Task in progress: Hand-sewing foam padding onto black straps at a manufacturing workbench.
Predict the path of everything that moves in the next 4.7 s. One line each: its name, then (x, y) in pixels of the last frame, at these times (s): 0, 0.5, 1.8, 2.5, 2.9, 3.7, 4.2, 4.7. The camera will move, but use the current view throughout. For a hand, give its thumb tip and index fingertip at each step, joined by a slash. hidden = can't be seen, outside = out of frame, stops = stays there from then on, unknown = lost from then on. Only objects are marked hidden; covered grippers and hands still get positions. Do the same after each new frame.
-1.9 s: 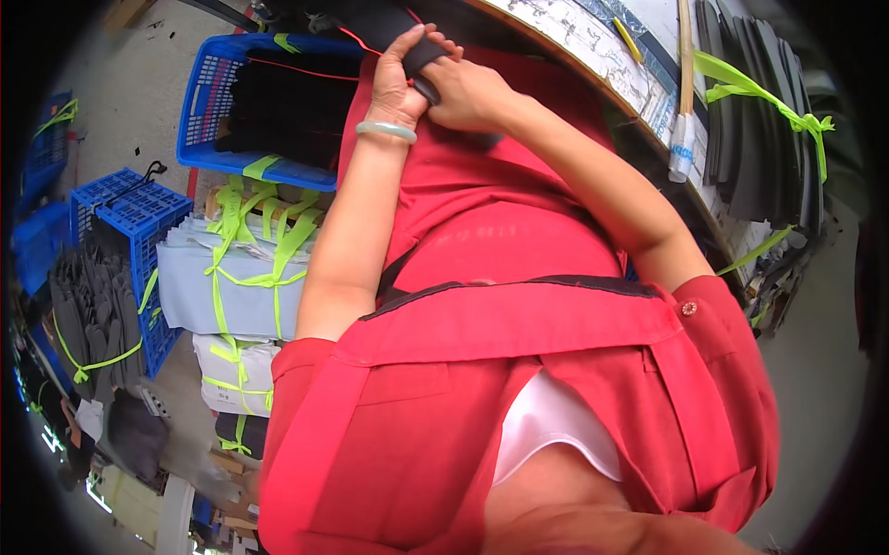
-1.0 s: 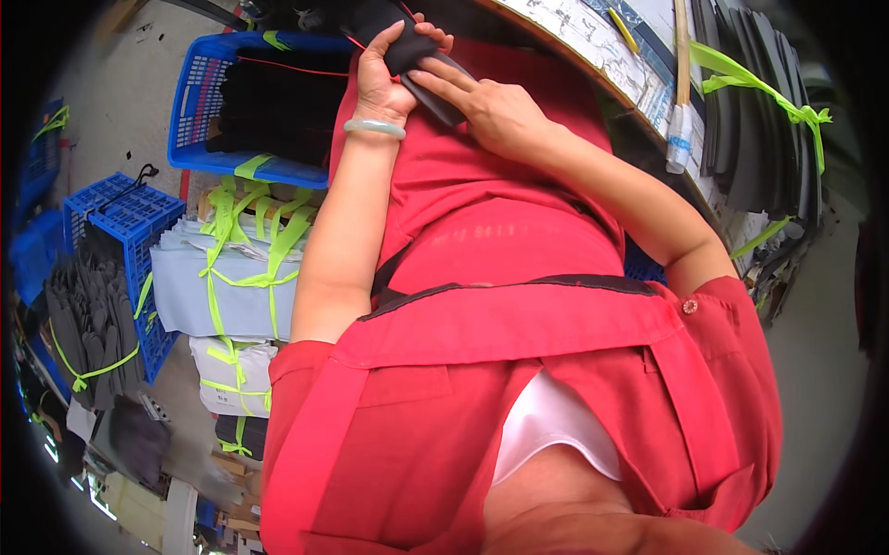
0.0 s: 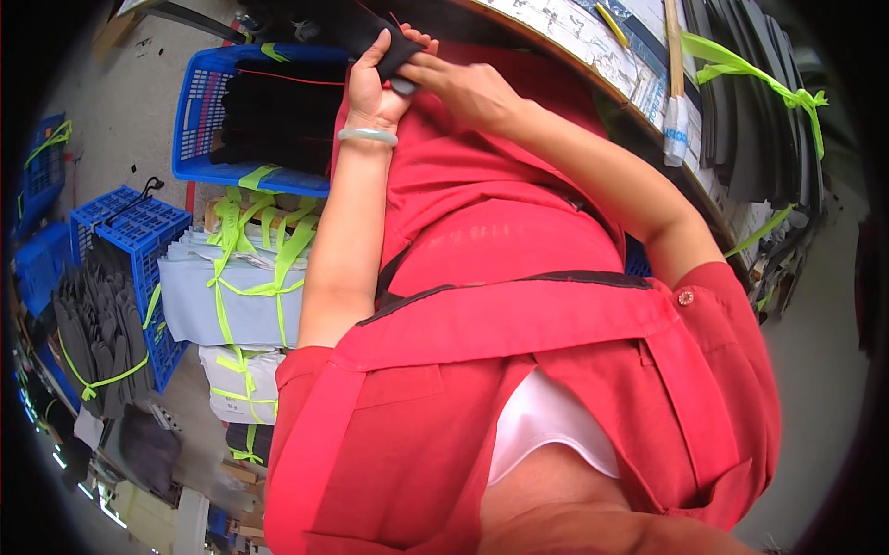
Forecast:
black and red fabric strap: (356, 25) (341, 20) outside outside outside (284, 31) (294, 3) (324, 86)
left hand: (381, 32)/(404, 31) (384, 31)/(395, 28) (496, 121)/(502, 174) (480, 73)/(485, 77) (389, 21)/(410, 26) (347, 41)/(367, 39) (430, 80)/(426, 62) (302, 50)/(304, 45)
right hand: (443, 92)/(410, 71) (413, 77)/(398, 72) outside outside (456, 70)/(453, 46) (440, 118)/(455, 126) (426, 53)/(429, 51) (433, 131)/(448, 124)

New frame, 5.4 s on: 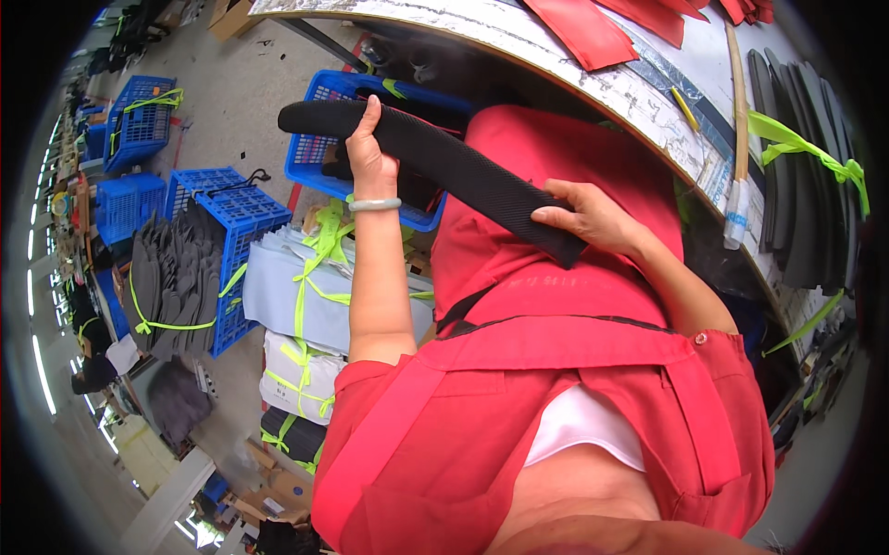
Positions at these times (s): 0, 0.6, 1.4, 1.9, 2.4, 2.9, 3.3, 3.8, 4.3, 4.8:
black and red fabric strap: (438, 155) (526, 124) (568, 176) (579, 190) (571, 191) (328, 165) (473, 182) (485, 196) (481, 204) (471, 199)
long needle tool with twisted wire handle: (658, 74) (658, 74) (658, 74) (658, 74) (658, 74) (658, 74) (678, 96) (604, 179) (598, 185) (608, 181)
left hand: (370, 100)/(373, 99) (505, 101)/(496, 83) (504, 136)/(509, 125) (492, 130)/(494, 122) (495, 146)/(507, 114) (82, 276)/(100, 181) (508, 145)/(509, 126) (515, 167)/(523, 141) (515, 184)/(524, 163) (501, 164)/(511, 147)
right hand: (536, 213)/(541, 213) (535, 108)/(538, 102) (522, 121)/(534, 125) (522, 124)/(530, 133) (509, 118)/(501, 133) (665, 77)/(671, 71) (678, 89)/(670, 82) (569, 168)/(558, 160) (558, 183)/(554, 171) (560, 161)/(547, 156)

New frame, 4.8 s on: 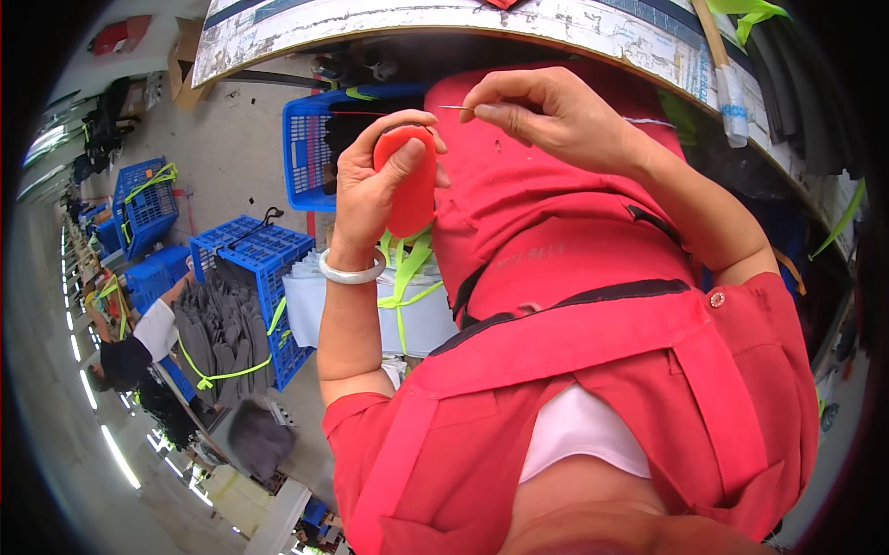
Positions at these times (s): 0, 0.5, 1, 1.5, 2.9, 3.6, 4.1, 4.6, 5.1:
black and red fabric strap: (408, 187) (444, 173) (417, 200) (413, 205) (445, 225) (437, 195) (436, 202) (437, 207) (455, 218)
long needle tool with twisted wire handle: (549, 114) (548, 131) (548, 125) (545, 153) (569, 53) (551, 112) (547, 120) (546, 128) (555, 145)
left hand: (423, 143)/(432, 121) (465, 166)/(471, 150) (436, 164)/(445, 145) (423, 169)/(436, 152) (453, 142)/(459, 131) (424, 106)/(435, 96) (427, 116)/(435, 104) (434, 124)/(439, 109) (437, 129)/(442, 116)
right hand: (480, 115)/(471, 114) (492, 147)/(493, 139) (476, 131)/(478, 139) (458, 164)/(453, 162) (522, 33)/(524, 32) (482, 106)/(471, 106) (479, 119)/(473, 113) (482, 124)/(473, 121) (471, 123)/(467, 148)

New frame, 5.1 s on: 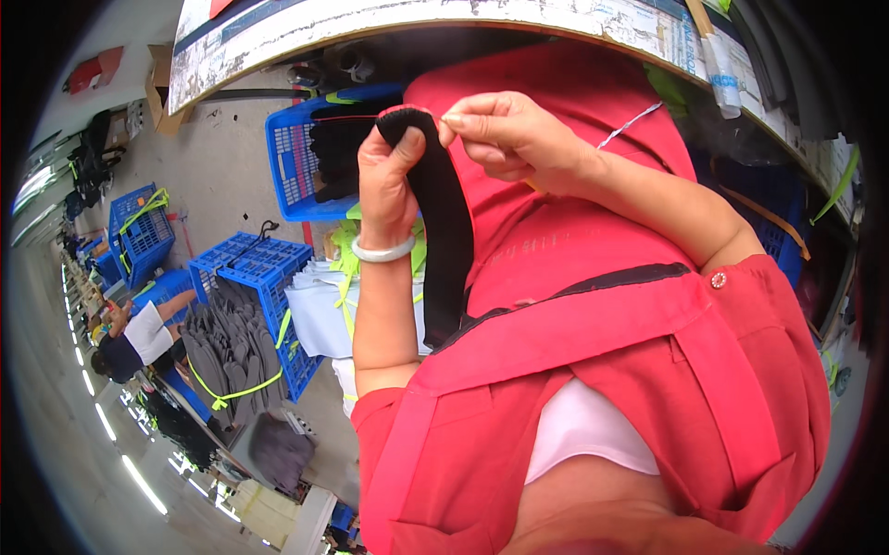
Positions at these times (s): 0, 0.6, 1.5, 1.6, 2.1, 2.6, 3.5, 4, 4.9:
black and red fabric strap: (446, 222) (434, 228) (426, 219) (428, 219) (433, 222) (441, 224) (459, 222) (448, 231) (444, 242)
long needle tool with twisted wire handle: (542, 136) (530, 127) (541, 124) (539, 129) (545, 139) (545, 142) (557, 154) (554, 143) (549, 148)
left hand: (417, 133)/(421, 118) (392, 140)/(407, 130) (438, 152)/(435, 138) (450, 162)/(448, 147) (457, 171)/(454, 154) (457, 159)/(456, 146) (477, 181)/(475, 174) (465, 173)/(470, 162) (452, 167)/(453, 152)
right hand: (451, 122)/(450, 149) (456, 133)/(457, 150) (481, 128)/(480, 132) (479, 138)/(476, 136) (485, 154)/(485, 148) (472, 140)/(472, 164) (488, 172)/(498, 182) (495, 155)/(508, 163) (482, 157)/(492, 172)

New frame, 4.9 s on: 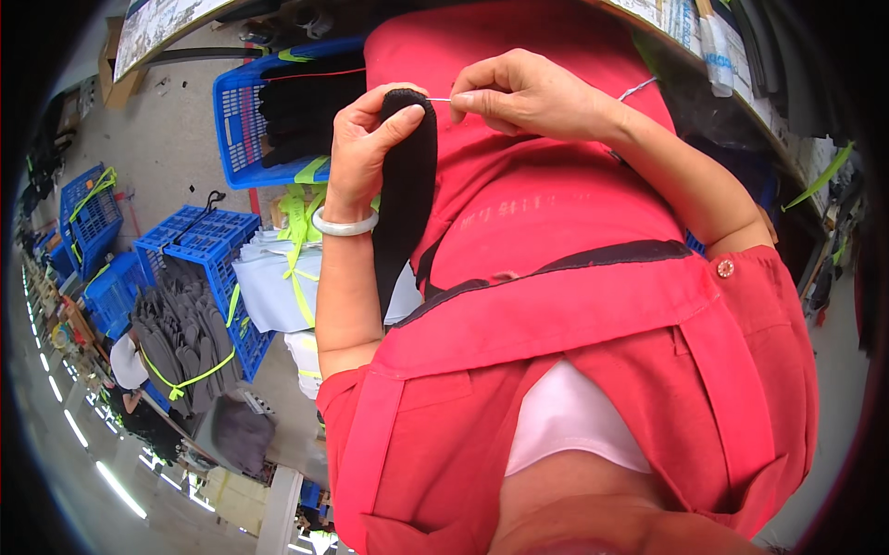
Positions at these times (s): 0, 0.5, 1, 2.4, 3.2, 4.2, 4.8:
black and red fabric strap: (407, 198) (413, 195) (367, 150) (278, 92) (262, 98) (266, 103) (265, 93)
long needle tool with twisted wire handle: (535, 97) (537, 92) (549, 74) (521, 92) (525, 112) (517, 106) outside
left hand: (419, 113)/(420, 97) (440, 103)/(438, 87) (433, 131)/(421, 118) (400, 107)/(389, 86) (414, 119)/(406, 99) (398, 110)/(393, 96) (393, 75)/(396, 60)
right hand: (456, 101)/(466, 120) (478, 80)/(476, 82) (458, 75)/(471, 85) (456, 91)/(464, 104) (439, 105)/(447, 116) (446, 99)/(460, 112) (424, 82)/(427, 77)

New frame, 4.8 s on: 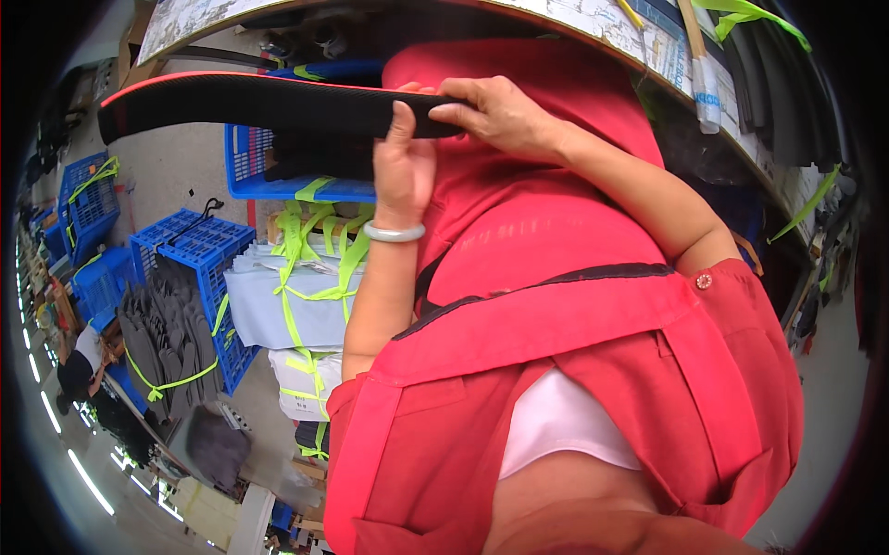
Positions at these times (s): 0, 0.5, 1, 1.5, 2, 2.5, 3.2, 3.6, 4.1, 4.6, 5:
black and red fabric strap: (285, 104) (348, 127) (404, 85) (469, 107) (519, 126) (496, 43) (308, 55) (314, 91) (330, 125) (310, 87) (303, 76)
long needle tool with twisted wire handle: (560, 26) outside stops
left hand: (407, 102)/(411, 88) (305, 97)/(314, 93) (347, 57)/(339, 53) (381, 80)/(374, 70) (363, 100)/(364, 90) (426, 143)/(421, 134) (397, 96)/(407, 88) (371, 89)/(383, 80) (292, 93)/(295, 94) (327, 83)/(357, 72) (357, 88)/(378, 71)
right hand: (435, 112)/(437, 107) (470, 123)/(495, 131) (449, 62)/(450, 45) (432, 67)/(437, 68) (415, 91)/(429, 86) (429, 128)/(430, 121) (419, 114)/(430, 106) (408, 133)/(415, 126) (424, 154)/(433, 145) (403, 120)/(421, 102) (416, 106)/(423, 99)

